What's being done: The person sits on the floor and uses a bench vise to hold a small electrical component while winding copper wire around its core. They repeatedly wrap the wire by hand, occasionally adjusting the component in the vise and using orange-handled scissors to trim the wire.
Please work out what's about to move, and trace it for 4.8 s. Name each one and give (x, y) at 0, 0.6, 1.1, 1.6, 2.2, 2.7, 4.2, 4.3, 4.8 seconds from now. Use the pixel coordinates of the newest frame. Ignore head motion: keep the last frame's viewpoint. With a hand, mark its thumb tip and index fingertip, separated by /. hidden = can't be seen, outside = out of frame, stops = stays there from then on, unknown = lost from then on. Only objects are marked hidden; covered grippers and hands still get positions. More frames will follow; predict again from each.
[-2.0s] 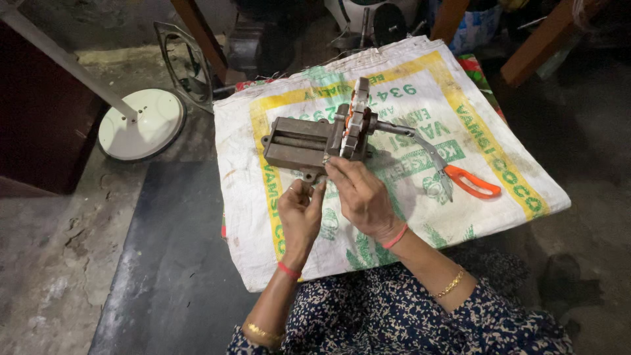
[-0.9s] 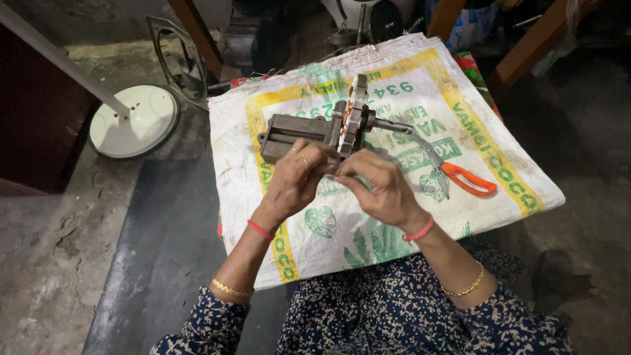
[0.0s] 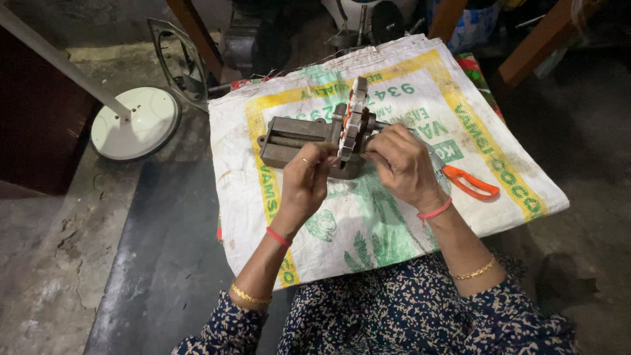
thin copper wire: (357, 155) (360, 137) (361, 135) (332, 134) (328, 172) (331, 175) (357, 150) (358, 151) (362, 148)
left hand: (328, 160)/(326, 159) (338, 137)/(323, 150) (334, 134)/(317, 144) (308, 131)/(294, 142) (328, 181)/(319, 194) (329, 169)/(337, 163) (337, 168)/(340, 161) (331, 165)/(336, 155) (335, 165)/(334, 164)
right hand: (371, 155)/(372, 150) (370, 139)/(373, 134) (374, 138)/(377, 134) (375, 135)/(376, 130) (344, 185)/(331, 163) (335, 184)/(331, 176) (365, 150)/(377, 150) (368, 151)/(375, 148) (380, 140)/(387, 143)

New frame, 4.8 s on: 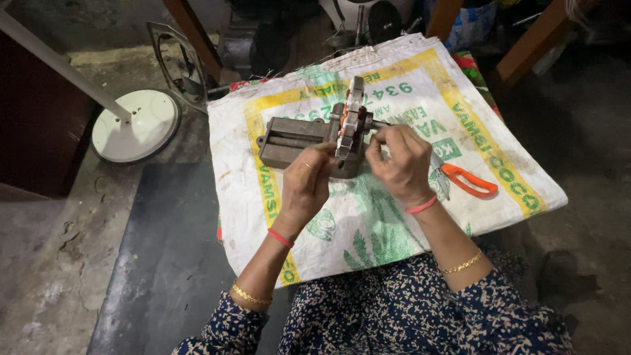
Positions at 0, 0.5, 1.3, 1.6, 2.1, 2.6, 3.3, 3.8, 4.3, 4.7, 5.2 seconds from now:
gray metal bench vise: (308, 142) (308, 142) (308, 142) (308, 142) (308, 142) (308, 142) (321, 138) (313, 142) (308, 139) stops
motor stator with copper coils: (350, 117) (350, 117) (350, 117) (350, 117) (350, 117) (350, 117) (359, 116) (356, 116) (358, 107) stops
thin copper wire: (357, 145) (341, 134) (329, 132) (327, 136) (325, 155) (326, 156) hidden hidden hidden hidden hidden
left hand: (330, 163)/(330, 161) (325, 134)/(313, 144) (304, 129)/(292, 145) (308, 134)/(300, 151) (323, 162)/(317, 172) (324, 160)/(324, 166) (330, 163)/(324, 149) (331, 159)/(323, 144) (335, 162)/(324, 145) (327, 158)/(325, 145) (325, 181)/(324, 168)
right hand: (375, 138)/(382, 140) (372, 131)/(377, 134) (371, 134)/(373, 130) (371, 137)/(377, 125) (353, 152)/(365, 122) (352, 165)/(373, 144) (337, 176)/(357, 133) (343, 179)/(357, 137) (352, 169)/(354, 129) (348, 171)/(349, 141) (354, 173)/(364, 146)

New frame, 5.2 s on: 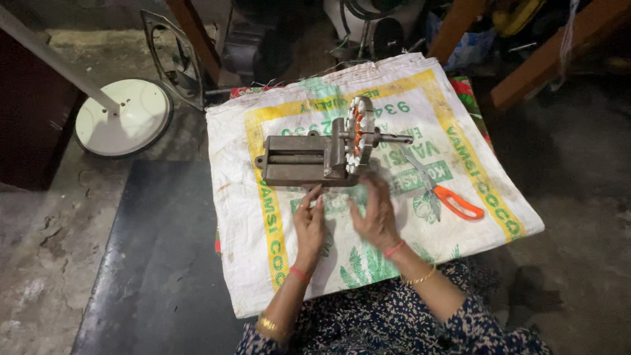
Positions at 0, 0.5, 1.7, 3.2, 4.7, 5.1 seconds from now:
thin copper wire: hidden (325, 218) (332, 201) (363, 170) (339, 158) (332, 155)
left hand: (321, 201)/(320, 187) (316, 253)/(322, 254) (322, 205)/(349, 180) (338, 193)/(344, 187) (321, 157)/(301, 173) (306, 147)/(292, 162)
right hand: (350, 197)/(362, 174) (325, 203)/(331, 182) (335, 209)/(334, 204) (372, 179)/(376, 177) (373, 161)/(377, 159) (375, 161)/(372, 155)

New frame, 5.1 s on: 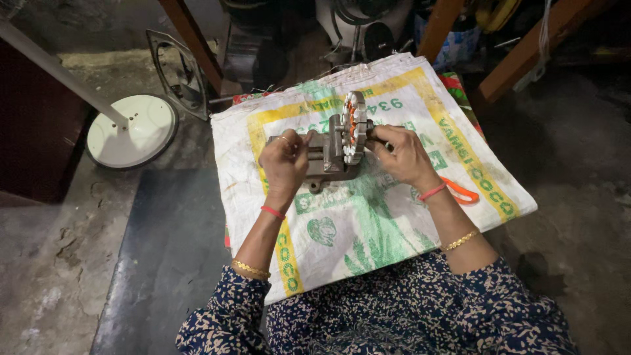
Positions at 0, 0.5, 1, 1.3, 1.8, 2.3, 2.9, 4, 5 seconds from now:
thin copper wire: (332, 140) (326, 137) (320, 164) (327, 179) (346, 179) (359, 155) (353, 141) (322, 173) (329, 208)
left hand: (308, 134)/(295, 149) (295, 131)/(283, 145) (300, 168)/(291, 180) (317, 186)/(309, 197) (342, 176)/(345, 168) (337, 173)/(348, 161) (336, 145)/(330, 150) (309, 167)/(301, 181) (225, 282)/(216, 296)
right hand: (374, 142)/(371, 138) (373, 141)/(370, 139) (337, 178)/(341, 160) (333, 183)/(331, 170) (350, 189)/(350, 186) (374, 162)/(373, 156) (374, 142)/(376, 137) (337, 184)/(337, 174) (326, 215)/(337, 216)

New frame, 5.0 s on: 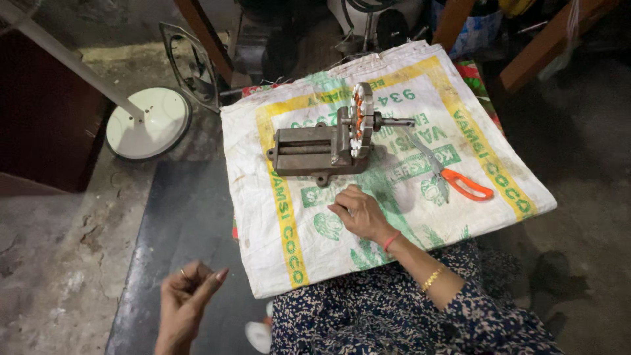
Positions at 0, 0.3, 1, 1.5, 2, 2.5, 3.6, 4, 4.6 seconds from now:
thin copper wire: (333, 202) (326, 201) (347, 206) (335, 232) (341, 204) (346, 179) (367, 145) (371, 145) (377, 142)
left hand: (228, 274)/(220, 288) (225, 258)/(217, 248) (180, 245)/(163, 189) (248, 284)/(273, 184) (340, 171)/(345, 161) (333, 200)/(344, 191) (336, 170)/(349, 158) (342, 171)/(352, 159) (343, 170)/(351, 159)
right hand: (330, 209)/(342, 210) (320, 208)/(329, 213) (343, 214)/(348, 223) (329, 242)/(342, 245) (333, 255)/(336, 250) (352, 183)/(347, 164) (381, 149)/(386, 149) (383, 147)/(387, 150) (388, 141)/(394, 141)

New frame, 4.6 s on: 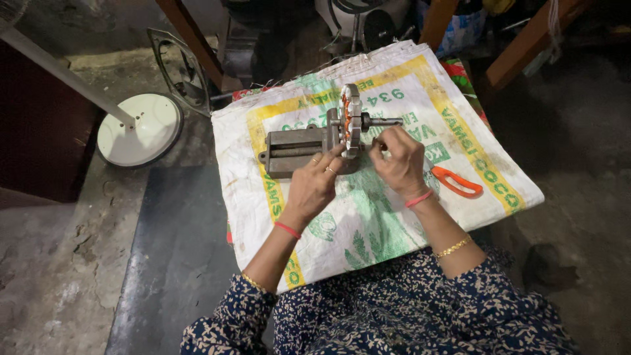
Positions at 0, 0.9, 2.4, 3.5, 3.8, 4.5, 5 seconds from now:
thin copper wire: (364, 144) (336, 138) (346, 139) (323, 173) (334, 175) (350, 159) (354, 156)
left hand: (332, 173)/(339, 162) (306, 132)/(309, 139) (330, 139)/(325, 137) (292, 162)/(306, 162) (327, 152)/(335, 161) (330, 170)/(338, 162) (336, 171)/(342, 159)
right hand: (375, 142)/(380, 143) (367, 142)/(374, 137) (372, 139)/(374, 143) (331, 179)/(330, 172) (337, 184)/(336, 179) (365, 163)/(362, 159) (369, 162)/(365, 156)

